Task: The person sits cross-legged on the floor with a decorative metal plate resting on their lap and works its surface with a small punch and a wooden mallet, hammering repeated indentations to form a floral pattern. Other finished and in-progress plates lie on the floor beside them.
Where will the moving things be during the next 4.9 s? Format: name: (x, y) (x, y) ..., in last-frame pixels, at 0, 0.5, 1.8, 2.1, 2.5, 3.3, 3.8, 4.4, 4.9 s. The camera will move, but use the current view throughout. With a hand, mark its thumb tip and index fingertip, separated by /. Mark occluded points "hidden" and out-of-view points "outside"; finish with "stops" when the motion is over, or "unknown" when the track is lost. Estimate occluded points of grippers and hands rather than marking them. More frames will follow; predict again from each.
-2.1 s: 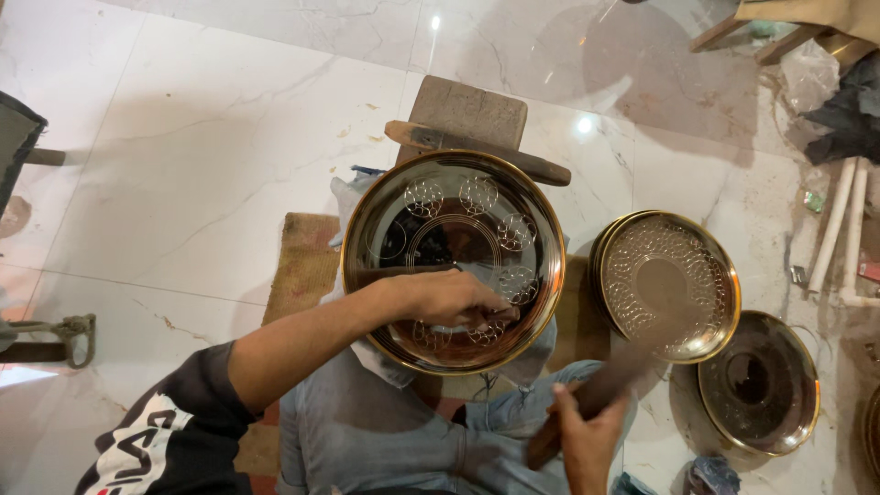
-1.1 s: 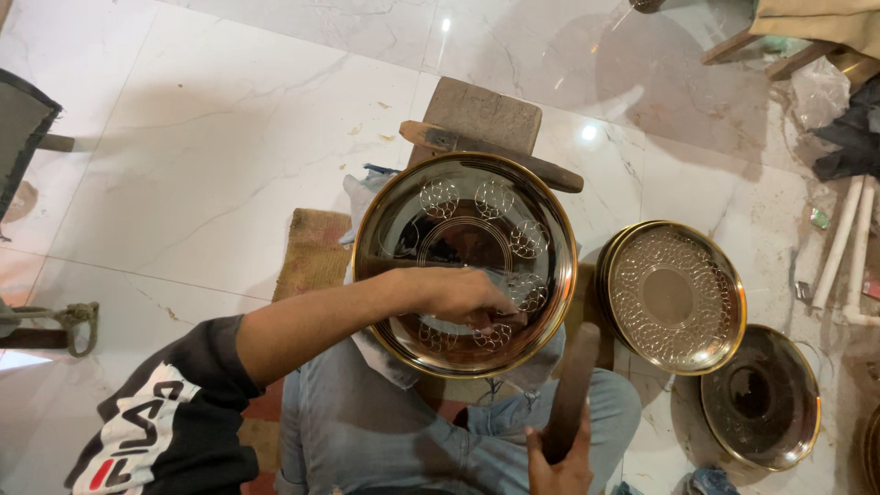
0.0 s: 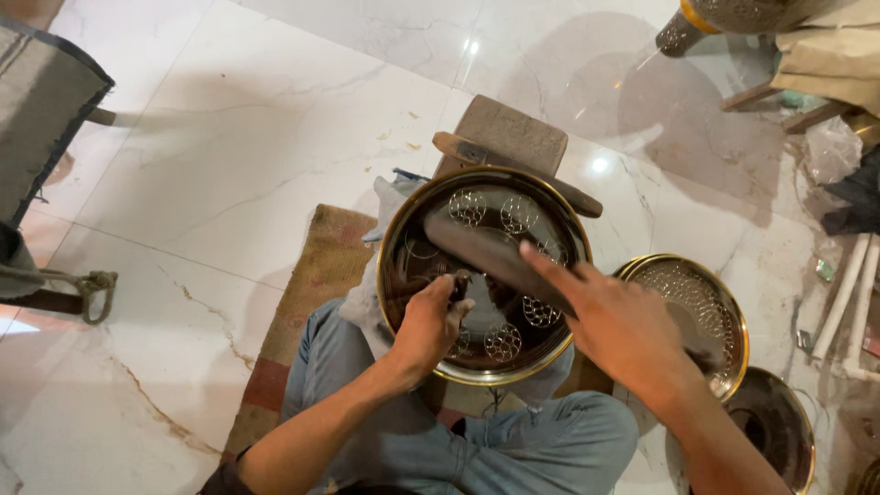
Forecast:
dark wooden mallet stick: (557, 289) (559, 355) (605, 353) (575, 337) (590, 331) (573, 315) (609, 366) (551, 302) (533, 301)
small metal punch: (459, 285) (412, 259) (520, 301) (520, 306) (518, 304) (451, 284) (510, 316) (469, 297) (443, 307)
left hand: (468, 303)/(458, 289) (432, 258)/(421, 247) (507, 322)/(535, 297) (505, 327)/(532, 307) (501, 321)/(532, 304) (461, 300)/(458, 282) (501, 339)/(526, 311) (473, 318)/(471, 298) (463, 318)/(448, 307)
right hand: (574, 322)/(529, 247) (521, 368)/(579, 337) (575, 404)/(631, 371) (569, 385)/(618, 345) (565, 386)/(610, 331) (534, 357)/(577, 327) (569, 403)/(623, 364) (567, 338)/(557, 272) (553, 322)/(506, 252)

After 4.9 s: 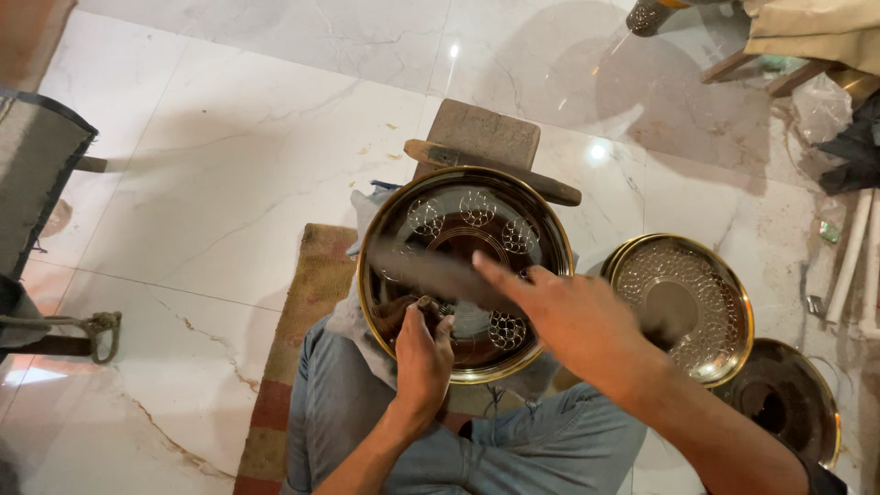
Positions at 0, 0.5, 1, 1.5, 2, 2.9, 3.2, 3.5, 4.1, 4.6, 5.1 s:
dark wooden mallet stick: (509, 293) (564, 337) (567, 372) (560, 344) (509, 274) (460, 249) (512, 284) (520, 282) (567, 351) (594, 349) (580, 350)
small metal punch: (429, 309) (496, 322) (509, 322) (503, 315) (446, 295) (423, 312) (435, 303) (451, 294) (499, 314) (494, 305) (494, 317)
left hand: (450, 318)/(434, 308) (485, 335)/(503, 312) (491, 340)/(524, 320) (485, 329)/(508, 312) (450, 313)/(448, 295) (446, 310)/(431, 310) (453, 309)/(444, 306) (463, 309)/(458, 295) (489, 335)/(504, 317) (482, 334)/(498, 303) (482, 335)/(502, 314)
right hand: (531, 312)/(476, 249) (568, 387)/(584, 327) (553, 411)/(600, 363) (554, 375)/(595, 332) (547, 310)/(501, 242) (491, 287)/(459, 219) (525, 295)/(455, 243) (560, 312)/(509, 244) (567, 382)/(601, 329) (566, 386)/(615, 336) (557, 379)/(592, 321)

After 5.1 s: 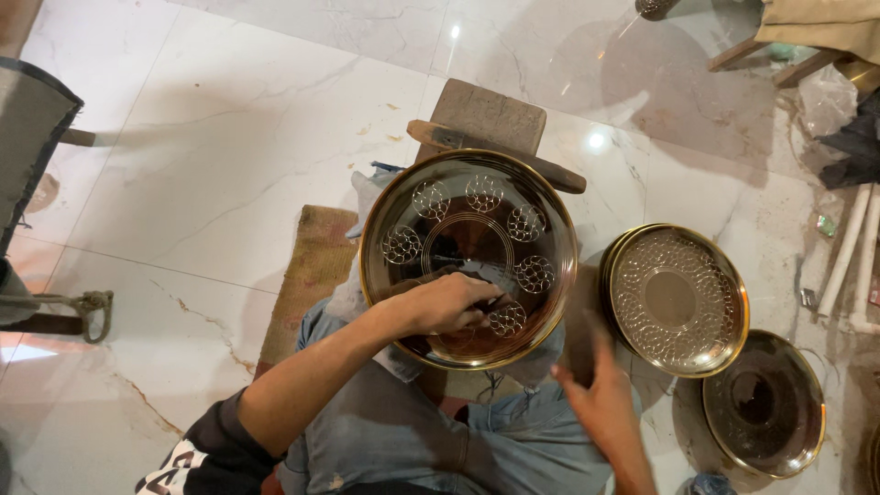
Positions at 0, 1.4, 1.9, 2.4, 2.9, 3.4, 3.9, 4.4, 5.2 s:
dark wooden mallet stick: (580, 337) (501, 231) (525, 269) (602, 339) (549, 391) (619, 391) (557, 323) (499, 260) (524, 258)
small metal punch: (495, 302) (434, 294) (454, 286) (496, 310) (502, 328) (502, 311) (483, 291) (427, 286) (427, 297)
left hand: (483, 321)/(503, 299) (452, 304)/(438, 293) (465, 305)/(456, 292) (485, 328)/(506, 313) (485, 338)/(514, 324) (483, 330)/(515, 311) (468, 309)/(488, 285) (441, 298)/(426, 291) (448, 298)/(431, 293)
right hand: (556, 365)/(593, 309) (515, 275)/(499, 196) (555, 303)/(514, 234) (557, 378)/(591, 329) (533, 426)/(580, 390) (558, 391)/(613, 366) (560, 353)/(586, 289) (531, 293)/(477, 224) (543, 283)/(493, 217)

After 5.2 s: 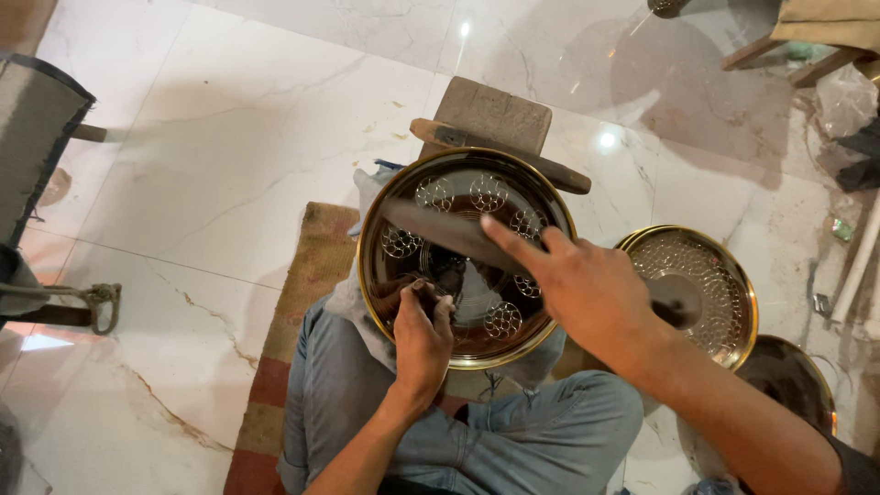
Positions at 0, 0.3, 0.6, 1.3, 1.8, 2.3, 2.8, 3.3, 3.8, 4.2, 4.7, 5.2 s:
dark wooden mallet stick: (523, 258) (508, 267) (571, 289) (571, 387) (568, 389) (566, 320) (621, 266) (535, 259) (594, 274) (552, 355) (645, 340) (555, 272)
small metal punch: (426, 296) (430, 292) (452, 289) (509, 317) (485, 273) (427, 273) (476, 264) (449, 269) (492, 279) (507, 306) (500, 278) (458, 268)
left hand: (447, 298)/(430, 292) (451, 297)/(438, 294) (463, 296)/(455, 282) (487, 331)/(520, 316) (482, 297)/(503, 277) (446, 287)/(438, 259) (481, 286)/(484, 252) (464, 284)/(456, 260) (484, 300)/(500, 273) (492, 316)/(523, 300) (478, 295)/(511, 272) (462, 286)/(463, 261)
right hand: (542, 284)/(491, 217) (535, 288)/(472, 229) (566, 293)/(512, 235) (549, 407)/(588, 361) (525, 413)/(580, 388) (529, 342)/(582, 301) (584, 311)/(633, 256) (550, 291)/(519, 214) (566, 322)/(597, 262) (543, 391)/(591, 350) (576, 352)/(628, 317) (568, 300)/(547, 227)

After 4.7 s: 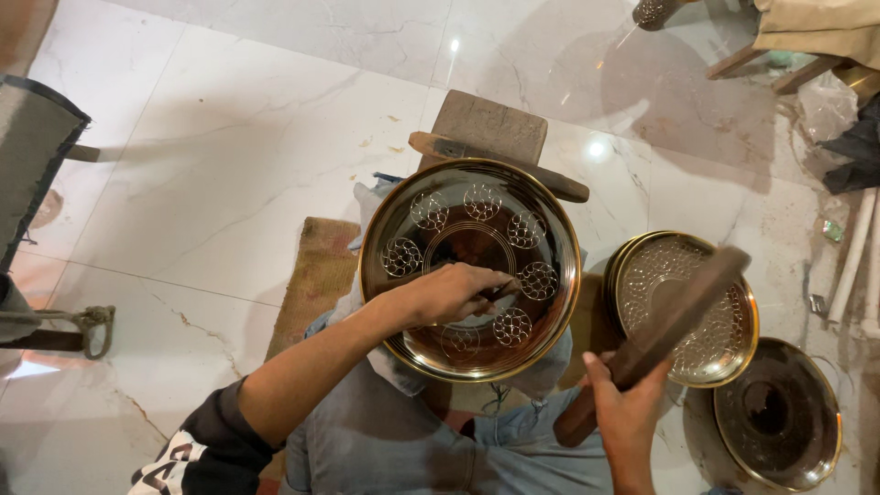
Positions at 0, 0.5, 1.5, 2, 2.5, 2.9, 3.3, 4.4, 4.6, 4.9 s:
dark wooden mallet stick: (652, 346) (560, 281) (560, 294) (608, 379) (648, 367) (587, 298) (515, 257) (568, 291) (559, 348) (572, 377)
small metal punch: (505, 289) (462, 280) (480, 287) (507, 319) (503, 301) (484, 285) (442, 283) (480, 293) (495, 305) (495, 296)
left hand: (483, 306)/(515, 283) (467, 298)/(466, 273) (481, 307)/(487, 279) (489, 332)/(520, 319) (491, 321)/(516, 298) (480, 304)/(494, 276) (452, 298)/(441, 279) (467, 316)/(487, 288) (475, 320)/(502, 300) (479, 319)/(503, 299)
right hand: (584, 362)/(634, 324) (574, 309)/(551, 236) (579, 332)/(570, 263) (556, 396)/(602, 349) (577, 379)/(636, 346) (568, 346)/(586, 283) (547, 301)/(512, 228) (572, 340)/(582, 275) (567, 384)/(590, 326) (548, 410)/(597, 364)

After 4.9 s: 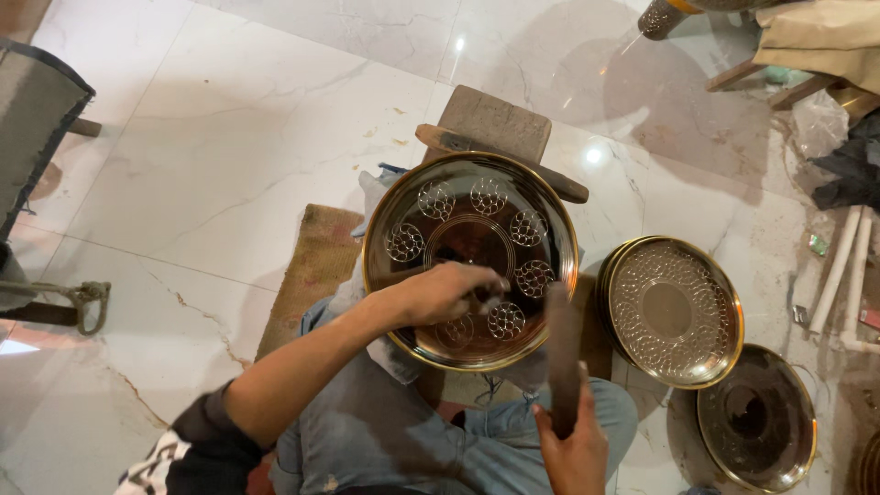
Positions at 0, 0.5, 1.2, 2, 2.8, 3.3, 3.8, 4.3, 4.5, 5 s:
dark wooden mallet stick: (564, 371) (551, 329) (537, 251) (519, 269) (555, 359) (575, 334) (535, 290) (514, 267) (497, 272) (507, 277)
small metal punch: (494, 289) (489, 288) (447, 276) (424, 290) (490, 312) (463, 275) (462, 278) (426, 282) (417, 295) (385, 302)
left hand: (476, 310)/(501, 292) (473, 306)/(499, 281) (451, 294)/(451, 267) (441, 298)/(427, 296) (470, 325)/(495, 311) (464, 299)/(470, 263) (458, 302)/(467, 271) (438, 298)/(428, 276) (434, 304)/(417, 293) (413, 299)/(397, 296)
right hand: (538, 402)/(588, 360) (552, 356)/(594, 310) (558, 306)/(543, 234) (535, 286)/(473, 227) (546, 399)/(587, 352) (551, 374)/(600, 323) (549, 321)/(554, 267) (538, 296)/(491, 234) (529, 289)/(463, 239) (528, 316)/(521, 250)

